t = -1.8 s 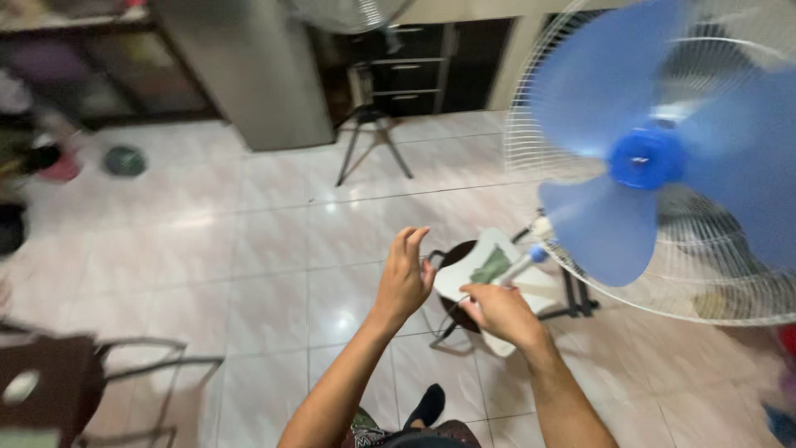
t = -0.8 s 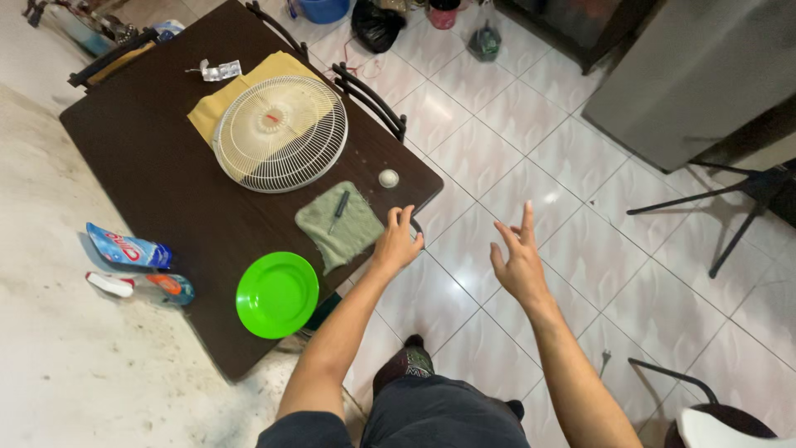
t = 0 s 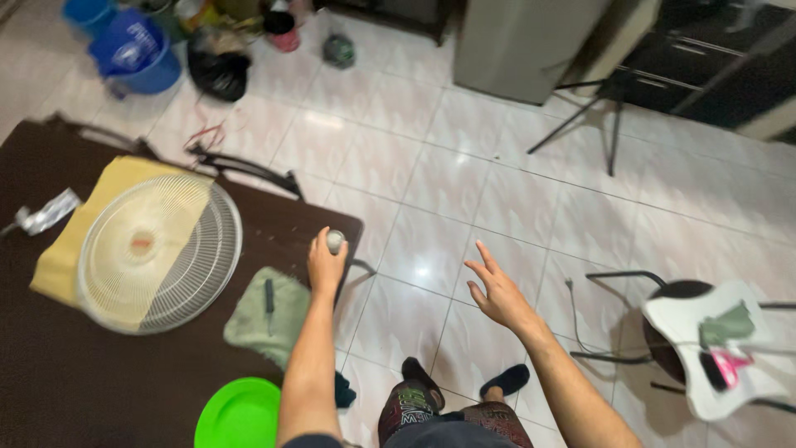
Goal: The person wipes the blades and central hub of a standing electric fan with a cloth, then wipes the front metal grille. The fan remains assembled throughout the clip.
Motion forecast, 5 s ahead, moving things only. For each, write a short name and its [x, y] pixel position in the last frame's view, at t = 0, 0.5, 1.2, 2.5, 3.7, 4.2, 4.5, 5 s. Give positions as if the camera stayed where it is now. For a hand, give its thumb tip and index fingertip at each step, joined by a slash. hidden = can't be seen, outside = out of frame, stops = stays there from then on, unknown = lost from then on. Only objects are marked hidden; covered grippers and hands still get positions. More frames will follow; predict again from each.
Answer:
small white blade lock cap: [335, 240] [569, 281] outside outside outside outside outside outside
left hand: [344, 243]/[326, 227] [539, 255]/[568, 284] outside outside outside outside outside outside
right hand: [469, 285]/[466, 263] [619, 332]/[628, 307] outside outside outside outside outside outside

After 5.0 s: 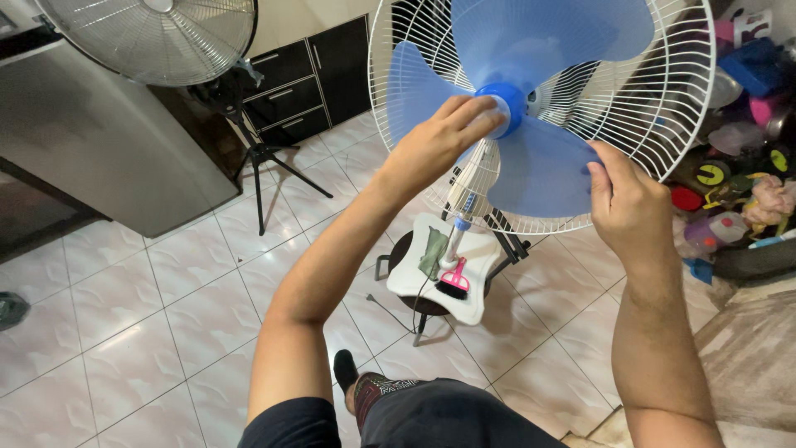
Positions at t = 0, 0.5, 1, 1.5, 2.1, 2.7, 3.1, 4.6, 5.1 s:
left hand: [468, 136]/[500, 115] [503, 138]/[478, 119] [510, 128]/[459, 134] [505, 139]/[481, 114] [504, 115]/[466, 111] [493, 136]/[474, 118] [506, 129]/[462, 148] [515, 156]/[455, 119] [477, 132]/[483, 130]

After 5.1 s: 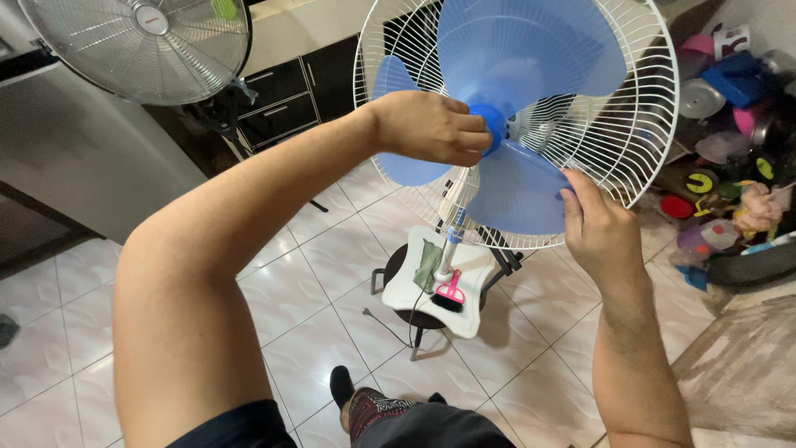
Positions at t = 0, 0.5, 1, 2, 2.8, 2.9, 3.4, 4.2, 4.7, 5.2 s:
left hand: [462, 151]/[468, 149] [490, 147]/[474, 118] [501, 157]/[453, 122] [487, 146]/[463, 137] [454, 143]/[488, 144] [457, 140]/[485, 141] [489, 147]/[470, 127] [486, 145]/[497, 123] [487, 157]/[495, 126] [499, 143]/[469, 138]
right hand: [562, 190]/[568, 169] [571, 188]/[577, 166] [571, 188]/[577, 168] [567, 189]/[572, 168] [568, 187]/[572, 168] [567, 187]/[571, 167] [575, 188]/[580, 167] [587, 153]/[587, 130] [581, 178]/[590, 139] [566, 196]/[575, 162]

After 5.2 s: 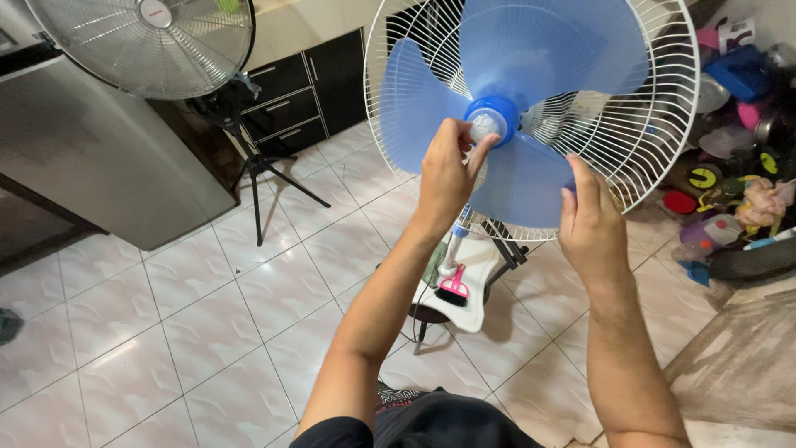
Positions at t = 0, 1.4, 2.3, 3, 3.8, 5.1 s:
left hand: [497, 137]/[467, 132] [490, 142]/[472, 120] [459, 142]/[485, 134] [469, 148]/[484, 121] [485, 144]/[474, 116] [457, 150]/[469, 143]
right hand: [563, 189]/[571, 155] [543, 203]/[548, 182] [545, 195]/[545, 168] [562, 180]/[569, 153] [614, 173]/[660, 144] [484, 210]/[486, 207]

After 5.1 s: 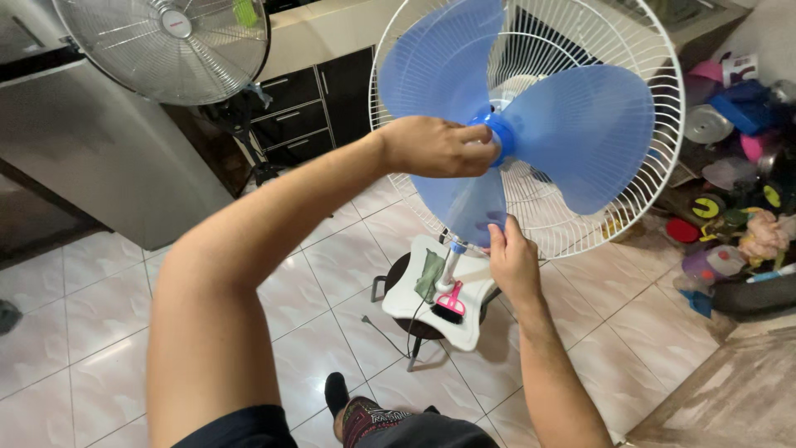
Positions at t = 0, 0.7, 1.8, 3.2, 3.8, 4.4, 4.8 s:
left hand: [467, 166]/[480, 160] [510, 166]/[478, 132] [499, 155]/[477, 137] [473, 160]/[480, 131] [504, 165]/[479, 118] [478, 156]/[493, 131] [507, 149]/[473, 151]
right hand: [490, 226]/[492, 223] [508, 226]/[507, 221] [569, 206]/[573, 196] [597, 129]/[613, 116] [543, 261]/[552, 245] [544, 228]/[541, 230] [584, 221]/[579, 218]

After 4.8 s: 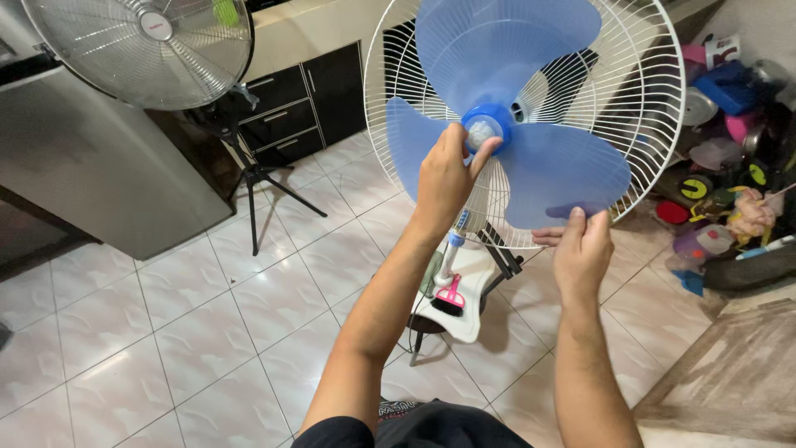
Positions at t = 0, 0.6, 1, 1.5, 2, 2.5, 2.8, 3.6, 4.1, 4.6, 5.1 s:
left hand: [498, 141]/[464, 145] [461, 154]/[489, 130] [474, 153]/[490, 131] [498, 140]/[472, 129] [476, 151]/[476, 117] [483, 146]/[458, 124] [494, 137]/[463, 141] [486, 157]/[463, 127] [498, 142]/[464, 132] [506, 153]/[465, 148] [491, 145]/[453, 128]
right hand: [578, 210]/[573, 207] [581, 204]/[577, 211] [572, 209]/[568, 215] [565, 215]/[560, 216] [532, 231]/[519, 234] [512, 236]/[494, 255] [523, 236]/[505, 252] [525, 235]/[506, 251] [535, 232]/[518, 246] [541, 237]/[533, 243] [532, 186]/[533, 173]

